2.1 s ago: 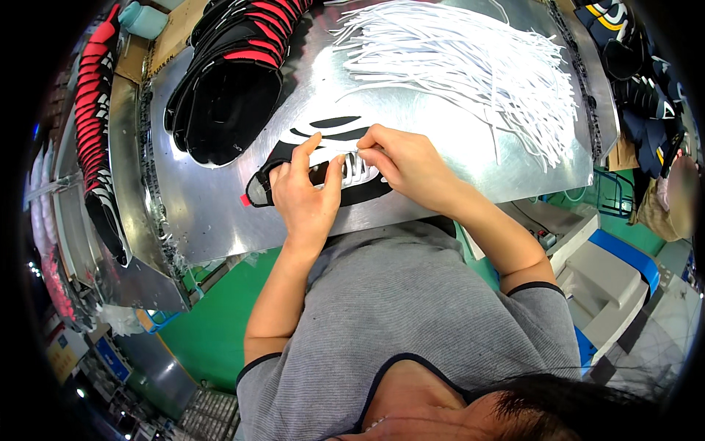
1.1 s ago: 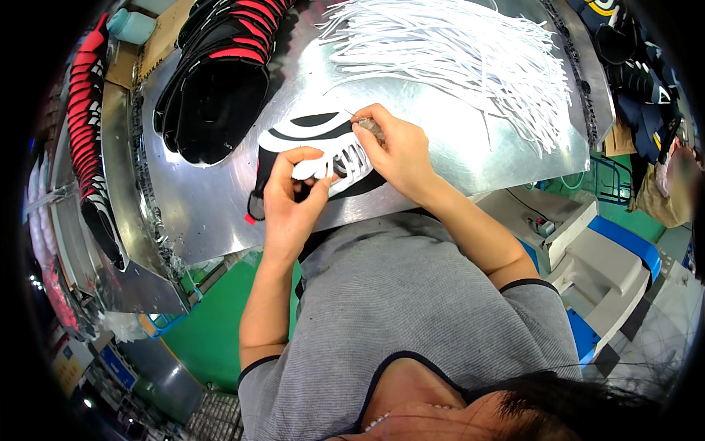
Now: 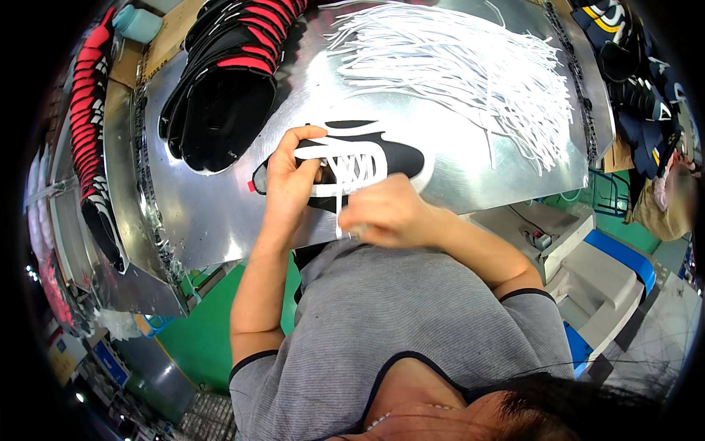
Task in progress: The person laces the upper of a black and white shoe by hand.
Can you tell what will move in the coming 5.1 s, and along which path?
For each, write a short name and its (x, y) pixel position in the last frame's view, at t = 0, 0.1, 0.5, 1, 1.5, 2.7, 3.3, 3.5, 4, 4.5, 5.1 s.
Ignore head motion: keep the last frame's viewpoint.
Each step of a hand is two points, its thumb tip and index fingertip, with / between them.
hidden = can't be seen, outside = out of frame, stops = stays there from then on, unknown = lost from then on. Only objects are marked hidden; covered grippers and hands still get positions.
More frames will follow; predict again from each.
black and white shoe upper: (342, 163) (336, 152) (340, 149) (345, 147) (351, 148) (357, 142) (351, 151) (352, 153) (345, 155) (347, 163) (351, 167)
lacing hook tool: (357, 228) (353, 191) (362, 190) (387, 180) hidden (388, 172) (414, 148) (396, 128) (372, 150) (389, 147) (392, 135)
white shoelace: (350, 171) (353, 152) (359, 145) (364, 143) (365, 144) (367, 136) (366, 141) (368, 148) (362, 158) (368, 161) (370, 160)
left hand: (321, 160)/(324, 130) (326, 158)/(325, 128) (342, 183)/(330, 166) (351, 174)/(339, 162) (355, 183)/(356, 171) (351, 177)/(350, 160) (348, 179)/(344, 161) (359, 183)/(354, 164) (360, 186)/(353, 168) (356, 182)/(354, 165) (347, 179)/(361, 172)
right hand: (356, 220)/(350, 217) (353, 198)/(348, 191) (359, 188)/(356, 181) (382, 181)/(385, 176) (365, 176)/(372, 173) (382, 173)/(388, 171) (395, 156)/(399, 147) (380, 134)/(379, 124) (379, 151)/(366, 144) (382, 157)/(373, 149) (377, 140)/(375, 132)

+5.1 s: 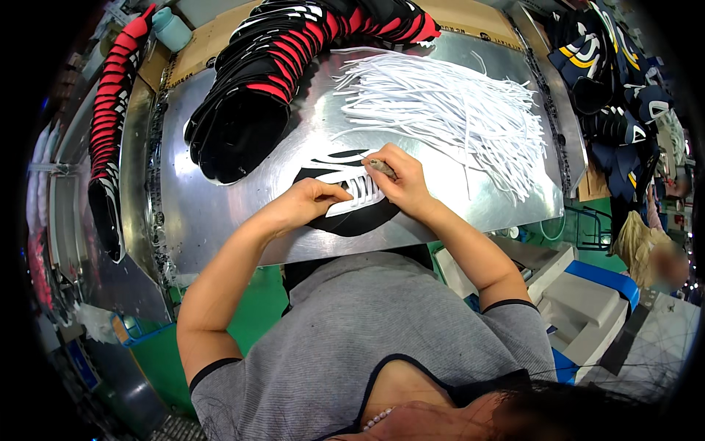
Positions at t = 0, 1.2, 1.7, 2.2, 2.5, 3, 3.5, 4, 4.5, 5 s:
black and white shoe upper: (344, 193) (140, 160) (161, 138) stops
black and white shoe upper: hidden (239, 135) (239, 135) (236, 111) (277, 214) (289, 188) (322, 167) (317, 182) (321, 178) (315, 196)
lacing hook tool: (380, 166) hidden (435, 40) (446, 187) (398, 204) (338, 185) (363, 176) (362, 191) (369, 189) (374, 166)
white shoelace: (360, 190) (137, 167) (162, 142) stops
white shoelace: hidden hidden (400, 17) (419, 168) (379, 215) (337, 219) (351, 201) (351, 201) (356, 206) (350, 232)
left hand: (339, 205)/(351, 200) (169, 136)/(160, 140) (215, 174)/(210, 169) (205, 136)/(199, 135) (316, 228)/(296, 200) (292, 187)/(279, 183) (318, 166)/(334, 168) (331, 184)/(335, 177) (331, 182)/(335, 173) (347, 194)/(345, 182)
right hand: (368, 171)/(366, 163) (359, 49)/(356, 46) (404, 37)/(403, 30) (419, 185)/(412, 182) (377, 209)/(372, 211) (322, 189)/(320, 191) (346, 176)/(342, 181) (345, 193)/(345, 195) (359, 190)/(358, 185) (360, 178)/(359, 162)

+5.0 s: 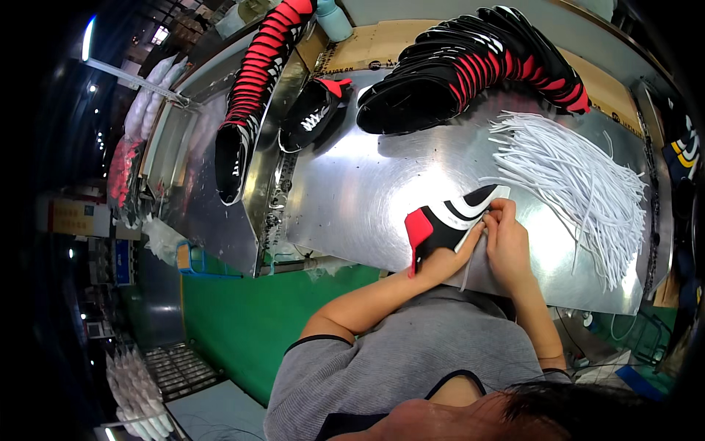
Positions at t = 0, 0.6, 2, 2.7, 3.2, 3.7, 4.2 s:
black and white shoe upper: (454, 223) (446, 199) (469, 210) (475, 212) (472, 212) (450, 212) (455, 215)
lacing hook tool: (508, 214) (518, 192) (494, 201) (484, 236) (497, 244) (515, 209) (515, 221)
white shoelace: (469, 265) (462, 232) (479, 229) (475, 227) (482, 247) (473, 265) (471, 263)
left hand: (479, 230)/(479, 219) (461, 238)/(467, 215) (471, 223)/(464, 215) (467, 221)/(458, 218) (456, 233)/(467, 226) (464, 229)/(458, 228) (470, 221)/(474, 208)
right hand: (492, 221)/(496, 206) (498, 191)/(508, 181) (476, 199)/(478, 195) (483, 237)/(487, 237) (500, 248)/(506, 241) (488, 214)/(512, 193) (494, 217)/(504, 210)

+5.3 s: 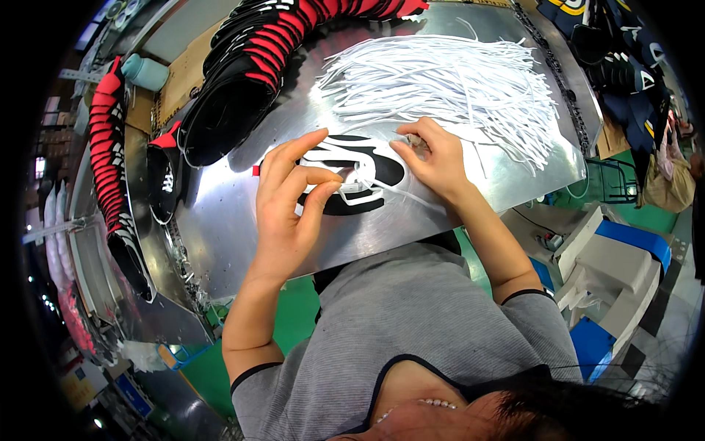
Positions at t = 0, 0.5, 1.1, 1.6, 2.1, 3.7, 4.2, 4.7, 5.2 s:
lacing hook tool: (416, 143) (386, 172) (394, 171) (374, 177) (371, 184) hidden (368, 167) (369, 198) (392, 193)
white shoelace: (361, 182) (344, 170) (364, 175) (350, 179) (353, 187) (321, 180) (345, 175) (351, 175) (357, 186)
left hand: (333, 187)/(334, 186) (326, 176)/(326, 176) (331, 176)/(331, 164) (332, 159)/(341, 177) (345, 178)/(342, 174) (244, 233)/(244, 220) (345, 196)/(333, 191) (350, 200)/(337, 193) (349, 212)/(343, 205)
right hand: (395, 151)/(400, 134) (362, 179)/(362, 172) (367, 180)/(364, 170) (356, 183)/(358, 163) (355, 188)/(364, 166) (351, 148)/(354, 142) (364, 173)/(363, 163) (368, 201)/(370, 196) (375, 201)/(373, 188)

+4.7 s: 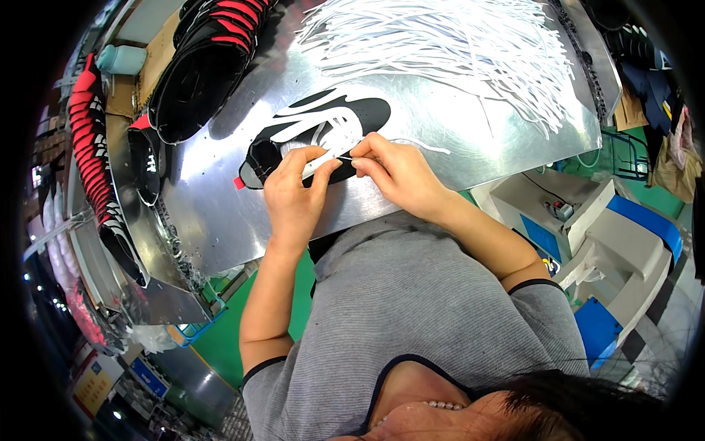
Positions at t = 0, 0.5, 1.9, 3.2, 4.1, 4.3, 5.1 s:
black and white shoe upper: (319, 135) (321, 146) (327, 171) (337, 174) (340, 173) (341, 171) (337, 153)
lacing hook tool: (358, 160) (383, 153) (348, 149) (372, 160) (375, 160) (369, 164) (389, 129)
white shoelace: (336, 135) (344, 147) (344, 179) (361, 181) (365, 183) (366, 184) (361, 154)
left hand: (336, 163)/(321, 156) (336, 177)/(328, 169) (324, 171)/(307, 141) (352, 172)/(320, 141) (350, 172)/(323, 140) (356, 173)/(331, 139) (329, 158)/(308, 125)
right hand: (357, 163)/(359, 157) (364, 163)/(361, 148) (337, 163)/(333, 143) (373, 164)/(370, 157) (375, 165)/(370, 156) (370, 170)/(370, 161) (374, 142)/(383, 129)

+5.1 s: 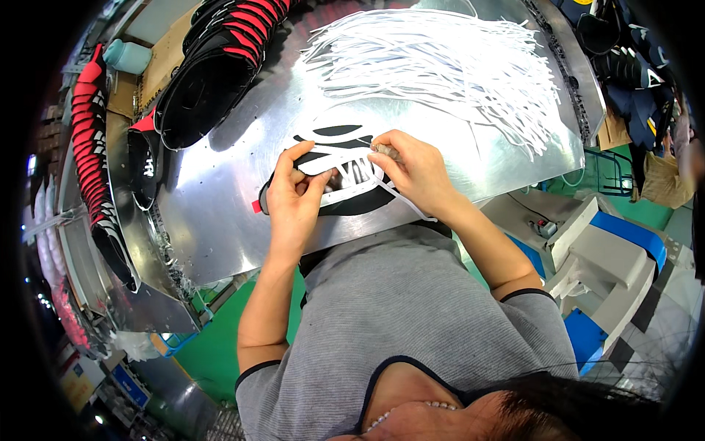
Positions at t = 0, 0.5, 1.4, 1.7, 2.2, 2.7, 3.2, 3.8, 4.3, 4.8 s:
black and white shoe upper: (336, 171) (331, 168) (350, 145) (333, 149) (330, 149) (333, 148) (334, 150) (330, 154) (331, 161) (320, 174)
lacing hook tool: (386, 151) (384, 179) (403, 172) (396, 191) (370, 147) (393, 179) (394, 182) (368, 178) (390, 170) (351, 163)
white shoelace: (358, 173) (359, 169) (376, 152) (368, 161) (350, 154) (358, 144) (362, 149) (363, 167) (356, 178) (347, 192)
left hand: (328, 176)/(309, 143) (356, 204)/(345, 182) (365, 183)/(366, 171) (342, 170)/(342, 158) (352, 173)/(339, 160) (354, 170)/(338, 163) (356, 177)/(340, 171) (346, 187)/(339, 178) (343, 194)/(345, 188) (338, 196)/(341, 193)
right hand: (371, 162)/(379, 150) (383, 183)/(388, 172) (379, 183)/(374, 183) (378, 200)/(372, 193) (358, 150)/(362, 138) (383, 182)/(385, 175) (384, 185)/(385, 181) (359, 177)/(369, 176) (385, 186)/(373, 169) (347, 176)/(343, 163)

